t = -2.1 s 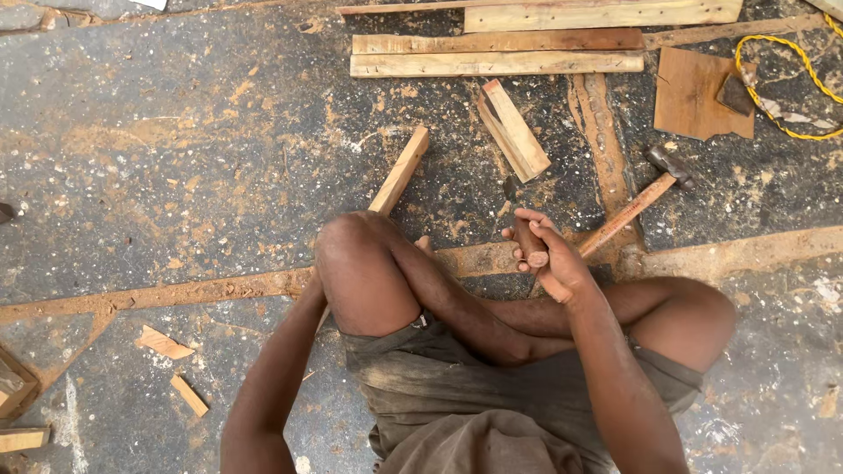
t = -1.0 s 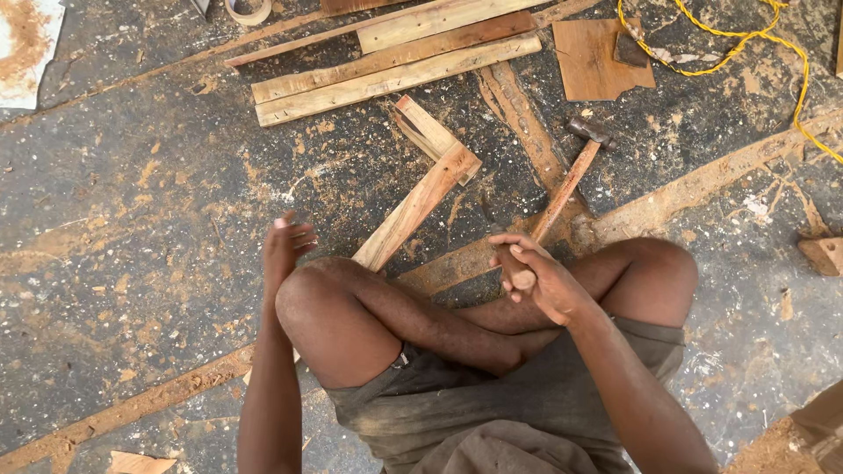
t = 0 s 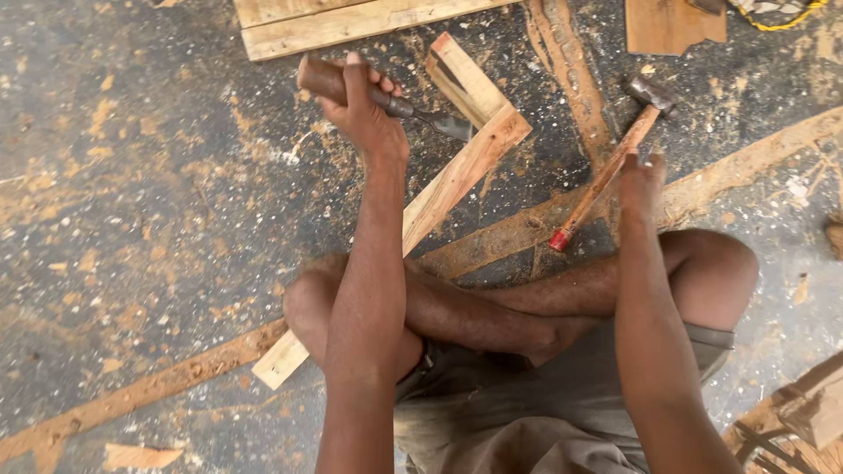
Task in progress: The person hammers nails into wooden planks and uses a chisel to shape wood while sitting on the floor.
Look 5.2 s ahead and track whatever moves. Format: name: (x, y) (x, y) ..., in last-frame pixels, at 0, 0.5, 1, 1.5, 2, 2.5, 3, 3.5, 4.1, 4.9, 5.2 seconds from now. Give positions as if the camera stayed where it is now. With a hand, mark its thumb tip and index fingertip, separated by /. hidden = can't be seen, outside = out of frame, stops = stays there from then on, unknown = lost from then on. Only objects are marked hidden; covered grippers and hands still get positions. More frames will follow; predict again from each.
long pale wooden plank with a reddish end: (408, 230) (408, 230) (408, 230) (408, 230) (408, 230) (408, 230) (408, 230) (408, 230) (406, 243) (371, 238) (364, 239)
chisel with a brown wooden handle: (385, 103) (407, 111) (409, 110) (408, 108) (428, 112) (443, 114) (436, 124) (415, 146) (439, 154) hidden hidden
hammer with a red-tipped wooden handle: (610, 166) (616, 152) outside (172, 13) outside (679, 182) (621, 163) (599, 163) stops
left hand: (361, 61)/(348, 61) (384, 82)/(386, 88) (404, 88)/(400, 94) (410, 90)/(401, 91) (435, 96)/(421, 91) (451, 93)/(436, 88) (415, 101)/(414, 106) (429, 153)/(413, 147) (464, 224)/(453, 187) (454, 220)/(425, 204) (446, 219)/(419, 201)
right hand: (630, 159)/(648, 156) (628, 142)/(624, 145) outside (284, 46)/(255, 28) (424, 9)/outside (664, 152)/(670, 144) (615, 125)/(641, 104) (336, 144)/(351, 146) (365, 156)/(385, 164) (496, 163)/(516, 153) (481, 174)/(488, 169)

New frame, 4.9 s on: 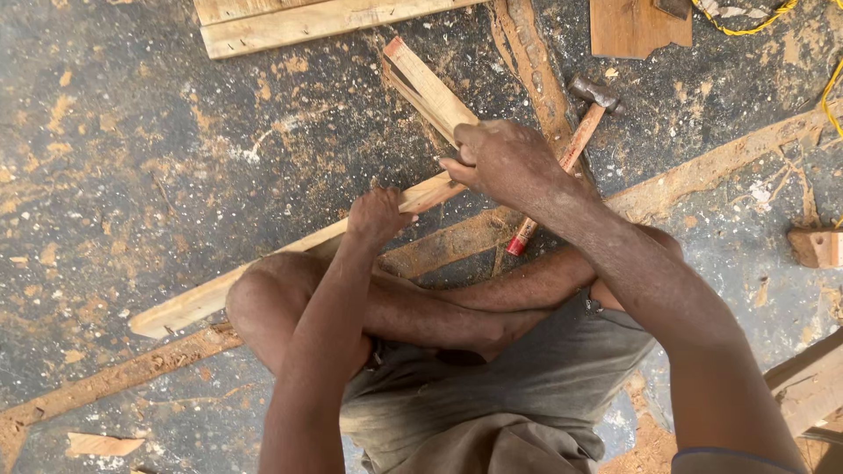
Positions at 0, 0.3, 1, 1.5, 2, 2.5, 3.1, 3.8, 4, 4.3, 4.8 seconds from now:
long pale wooden plank with a reddish end: (336, 237) (329, 237) (326, 239) (312, 237) (305, 240) (304, 239) (299, 236) (308, 238) (307, 239) (307, 240) (300, 246)
chisel with a brown wooden handle: hidden hidden hidden hidden hidden (425, 149) (511, 251) (410, 232) (408, 223) (406, 206) (388, 174)
left hand: (417, 220)/(390, 204) (411, 218)/(385, 200) (413, 210)/(395, 199) (416, 208)/(381, 200) (418, 210)/(379, 200) (413, 209)/(373, 205) (415, 210)/(375, 203) (401, 206)/(376, 200) (386, 206)/(378, 202) (372, 211)/(388, 207) (379, 204)/(382, 177)
right hand: (447, 169)/(468, 159) (438, 178)/(445, 173) (401, 184)/(406, 181) (465, 168)/(466, 166) (381, 154)/(393, 156) (435, 154)/(446, 140) (510, 264)/(500, 255) (406, 223)/(398, 230) (407, 222)/(398, 225) (396, 194)/(387, 199) (419, 166)/(412, 169)

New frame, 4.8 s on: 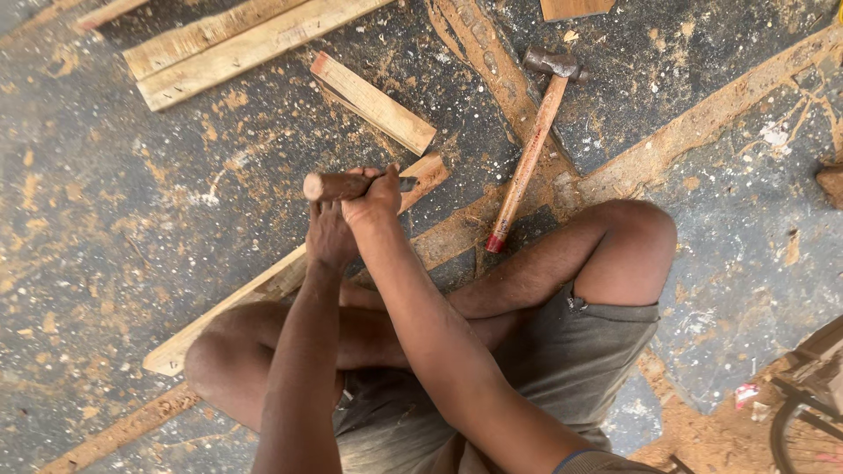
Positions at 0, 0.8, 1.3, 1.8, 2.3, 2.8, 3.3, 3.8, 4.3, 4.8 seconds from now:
long pale wooden plank with a reddish end: (292, 269) (295, 263) (298, 263) (304, 260) (300, 263) (295, 268) (300, 263) (293, 263) (304, 263) (311, 264)
chisel with a brown wooden handle: (358, 186) (355, 201) (350, 197) (363, 211) (360, 220) (362, 222) (360, 225) (359, 228) (364, 212) (363, 208)
left hand: (356, 217)/(355, 189) (363, 217)/(357, 185) (361, 223)/(353, 199) (323, 203)/(372, 185) (306, 209)/(353, 175) (317, 208)/(351, 189) (327, 211)/(348, 204) (329, 209)/(353, 204) (374, 198)/(367, 191) (379, 215)/(369, 195)
right hand: (392, 171)/(380, 177) (392, 179)/(367, 190) (397, 177)/(367, 178) (341, 188)/(400, 198) (312, 207)/(356, 181) (300, 259)/(311, 239) (323, 208)/(342, 217) (300, 244)/(313, 245) (297, 220)/(318, 224) (295, 209)/(317, 217)

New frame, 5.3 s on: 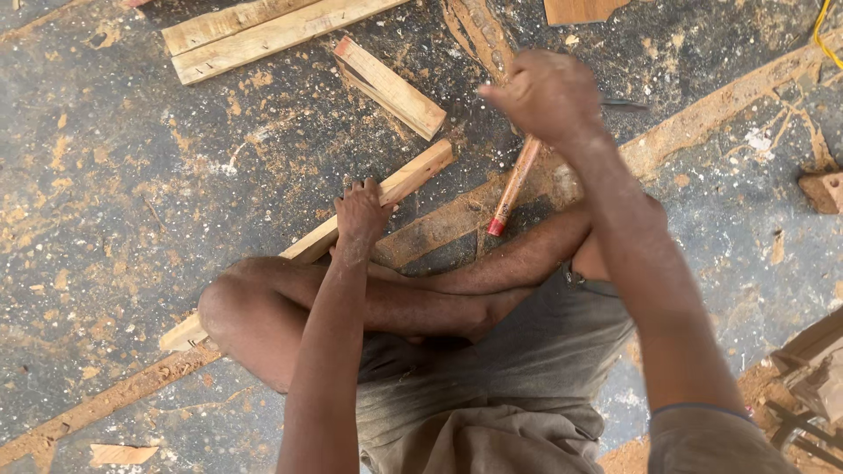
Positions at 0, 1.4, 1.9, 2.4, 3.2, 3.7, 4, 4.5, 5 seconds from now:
long pale wooden plank with a reddish end: (314, 244) (312, 237) (255, 215) (145, 200) (33, 245) (13, 250) (17, 245) (40, 260) (113, 225)
chisel with a brown wooden handle: (580, 101) (656, 179) stops
hammer with a red-tipped wooden handle: (527, 154) (566, 124) (572, 127) (572, 162) (442, 178) (429, 169) (439, 160) (437, 162) (434, 156)
left hand: (394, 210)/(372, 194) (212, 341)/(180, 325) (87, 315)/(55, 291) outside outside outside outside outside outside
right hand: (484, 101)/(512, 95) (554, 99)/(558, 101) (564, 92)/(562, 93) (551, 128)/(555, 110) (413, 168)/(404, 124) (400, 162)/(398, 122) (406, 150)/(407, 111) (406, 143)/(407, 92) (402, 143)/(397, 98)

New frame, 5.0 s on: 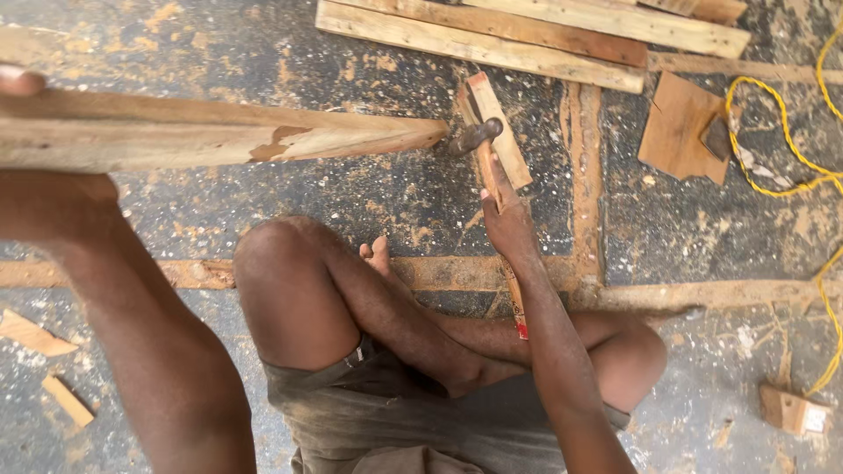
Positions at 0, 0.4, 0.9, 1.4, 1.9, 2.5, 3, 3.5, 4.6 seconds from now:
long pale wooden plank with a reddish end: (217, 134) (210, 139) (208, 144) (204, 134) (202, 112) (195, 110) (187, 123) (188, 122) (345, 196)
hammer with a red-tipped wooden handle: (501, 221) (486, 224) (488, 228) (486, 232) (495, 221) (476, 214) (473, 213) (470, 222) (586, 292)
left hand: outside/(20, 93) outside outside/(9, 115) outside/(19, 96) outside outside outside outside (169, 283)/(195, 243)
right hand: (484, 197)/(499, 161) (469, 199)/(482, 167) (472, 202)/(482, 165) (471, 211)/(480, 174) (481, 196)/(496, 162) (461, 192)/(479, 159) (462, 186)/(484, 153) (463, 193)/(479, 160) (585, 252)/(617, 220)

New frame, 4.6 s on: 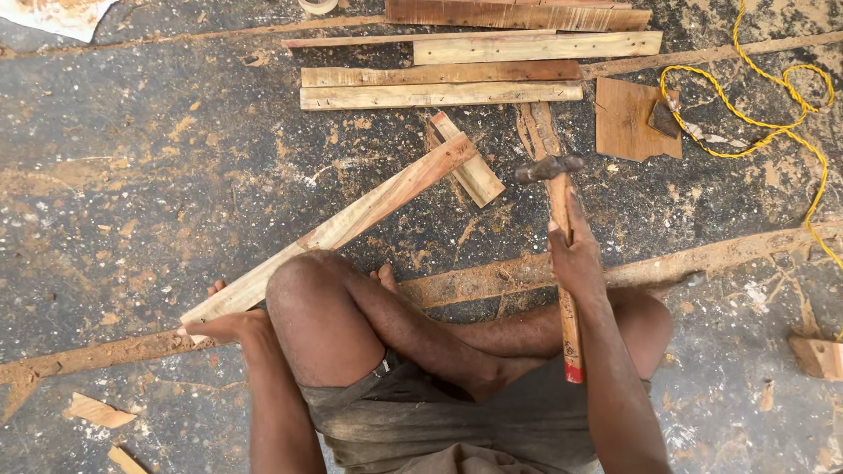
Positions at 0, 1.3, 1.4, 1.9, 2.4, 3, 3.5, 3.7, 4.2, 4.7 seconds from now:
long pale wooden plank with a reddish end: (336, 230) (321, 224) (326, 223) (316, 220) (318, 215) (317, 190) (335, 192) (338, 189) (338, 189) (331, 183)
hammer with a red-tipped wooden handle: (564, 263) (489, 157) (482, 153) (479, 162) (478, 147) (559, 186) (550, 187) (544, 179) (551, 176) (530, 145)
left hand: (184, 334)/(205, 295) (339, 239)/(307, 197) (341, 242)/(314, 211) (329, 229)/(305, 217) (332, 231)/(305, 217) (341, 201)/(317, 173) (355, 204)/(332, 176) (356, 203)/(331, 176) (355, 203)/(328, 174) (351, 200)/(322, 178)
right hand: (553, 226)/(574, 193) (472, 154)/(468, 113) (466, 149)/(460, 110) (463, 157)/(459, 121) (471, 138)/(463, 102) (539, 168)/(550, 122) (537, 172)/(548, 125) (525, 161)/(539, 115) (532, 158)/(548, 111) (515, 139)/(507, 103)

